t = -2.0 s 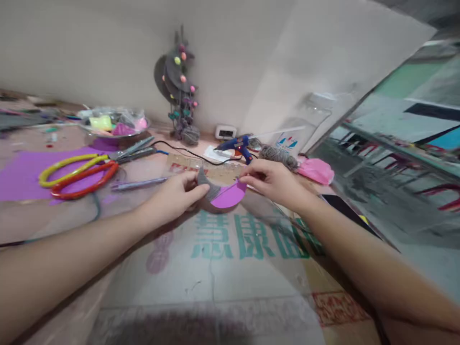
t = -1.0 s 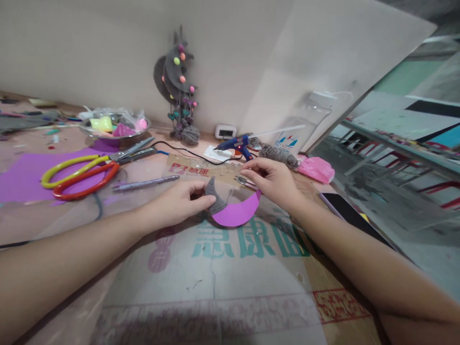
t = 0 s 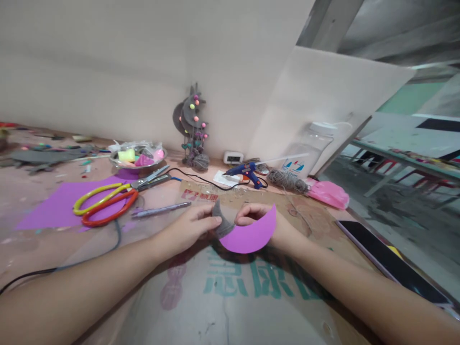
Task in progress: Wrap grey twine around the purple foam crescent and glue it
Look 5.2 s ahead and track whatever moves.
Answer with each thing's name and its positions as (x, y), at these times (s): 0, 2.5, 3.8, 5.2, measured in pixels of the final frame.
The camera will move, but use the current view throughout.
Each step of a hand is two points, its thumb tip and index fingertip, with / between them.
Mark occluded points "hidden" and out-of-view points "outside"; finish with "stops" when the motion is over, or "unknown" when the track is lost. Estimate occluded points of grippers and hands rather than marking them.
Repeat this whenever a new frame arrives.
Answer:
purple foam crescent partly wrapped in twine: (244, 240) (234, 216) (221, 232) (225, 230)
strand of grey twine: hidden (272, 201) (225, 229) (222, 229)
left hand: (225, 220)/(227, 224) (216, 206)/(210, 215) (218, 202)/(213, 212) (220, 205)/(215, 212)
right hand: (235, 219)/(236, 223) (290, 201)/(287, 205) (231, 229)/(232, 231) (256, 182)/(259, 177)

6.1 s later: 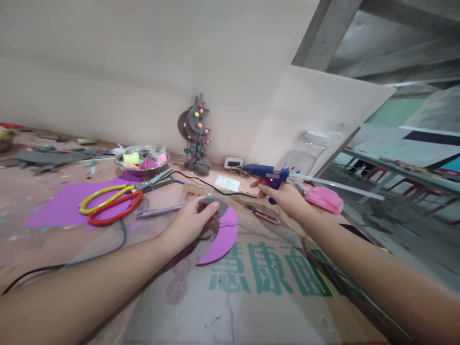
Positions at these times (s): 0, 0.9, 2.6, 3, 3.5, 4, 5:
blue hot glue gun: (267, 173) (261, 230) hidden (263, 226) (266, 222) (268, 218) (254, 169)
right hand: (258, 184)/(254, 185) (248, 237)/(258, 238) unknown

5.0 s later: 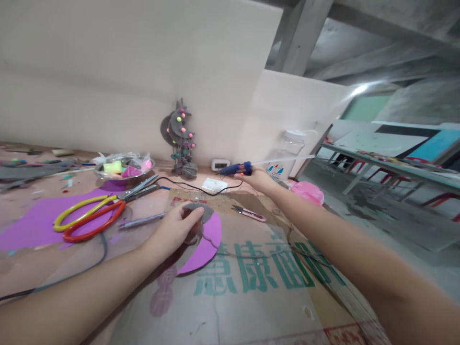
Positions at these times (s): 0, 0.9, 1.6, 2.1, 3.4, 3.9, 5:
purple foam crescent partly wrapped in twine: (211, 236) (212, 233) (213, 237) (213, 239) (217, 253) (218, 238) (232, 257)
strand of grey twine: (218, 247) (218, 247) (210, 212) (225, 222) (229, 222) (229, 219) (230, 228)
left hand: (207, 208)/(199, 217) (205, 207)/(198, 216) (210, 213)/(201, 224) (209, 214)/(203, 225) (216, 228)/(213, 238) (211, 215)/(205, 229) (219, 231)/(214, 240)
right hand: (236, 175)/(238, 174) (227, 264)/(230, 246) (218, 206)/(205, 201) (233, 220)/(232, 222) (233, 216)/(233, 219) (229, 231)/(229, 240) (226, 234)/(228, 237)

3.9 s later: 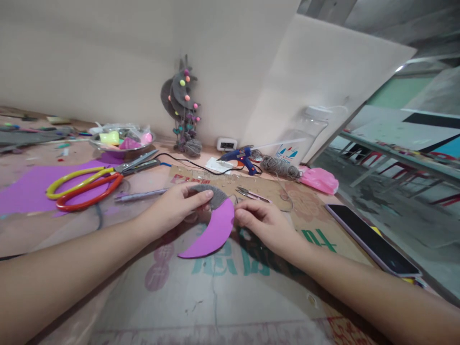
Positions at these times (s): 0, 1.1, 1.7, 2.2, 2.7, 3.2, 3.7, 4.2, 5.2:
purple foam crescent partly wrapped in twine: (221, 219) (235, 240) (230, 225) (230, 227) (229, 229) (228, 224) (229, 226) (227, 227) (230, 234)
strand of grey twine: (234, 200) (234, 210) (236, 198) (233, 201) (233, 202) (233, 199) (233, 201) (228, 203) (232, 208)
left hand: (214, 194)/(207, 209) (222, 213)/(216, 222) (217, 199)/(212, 207) (217, 201)/(212, 208) (218, 204)/(214, 212) (216, 201)/(212, 208) (217, 201)/(213, 209) (217, 203)/(214, 211) (221, 212)/(216, 221)
right hand: (234, 213)/(233, 222) (229, 216)/(231, 220) (246, 192)/(241, 201) (240, 199)/(236, 206) (238, 201)/(240, 212) (241, 202)/(241, 200) (242, 206)/(233, 206) (237, 212)/(227, 207) (232, 210)/(231, 218)

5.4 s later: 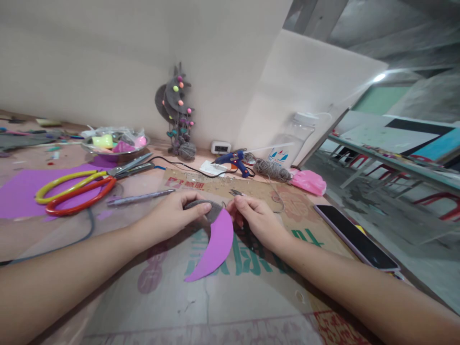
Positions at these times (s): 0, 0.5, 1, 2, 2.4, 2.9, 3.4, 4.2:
purple foam crescent partly wrapped in twine: (221, 229) (222, 220) (221, 221) (223, 224) (223, 224) (222, 228) (221, 229) (218, 229)
small pink thread snips: (240, 194) (240, 194) (240, 194) (242, 195) (255, 168) (222, 215) stops
right hand: (234, 196)/(227, 214) (226, 207)/(229, 218) (225, 208)/(228, 220) (245, 197)/(242, 197) (258, 178)/(255, 171) (233, 217)/(220, 205) (234, 218)/(219, 209) (236, 218)/(217, 211)

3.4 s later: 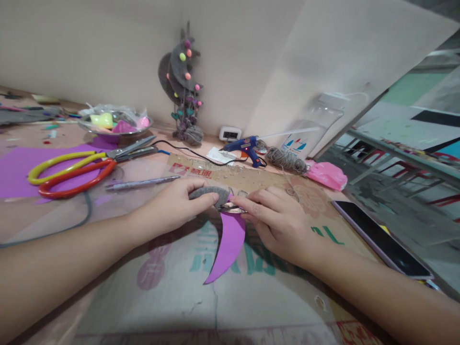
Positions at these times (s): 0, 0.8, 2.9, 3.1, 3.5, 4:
small pink thread snips: (235, 208) (233, 208) hidden (257, 200) (242, 212) (239, 213)
right hand: (248, 211)/(230, 200) (249, 212)/(228, 202) (335, 310)/(277, 295) (259, 207)/(245, 192) (245, 217)/(238, 206) (242, 217)/(235, 209)

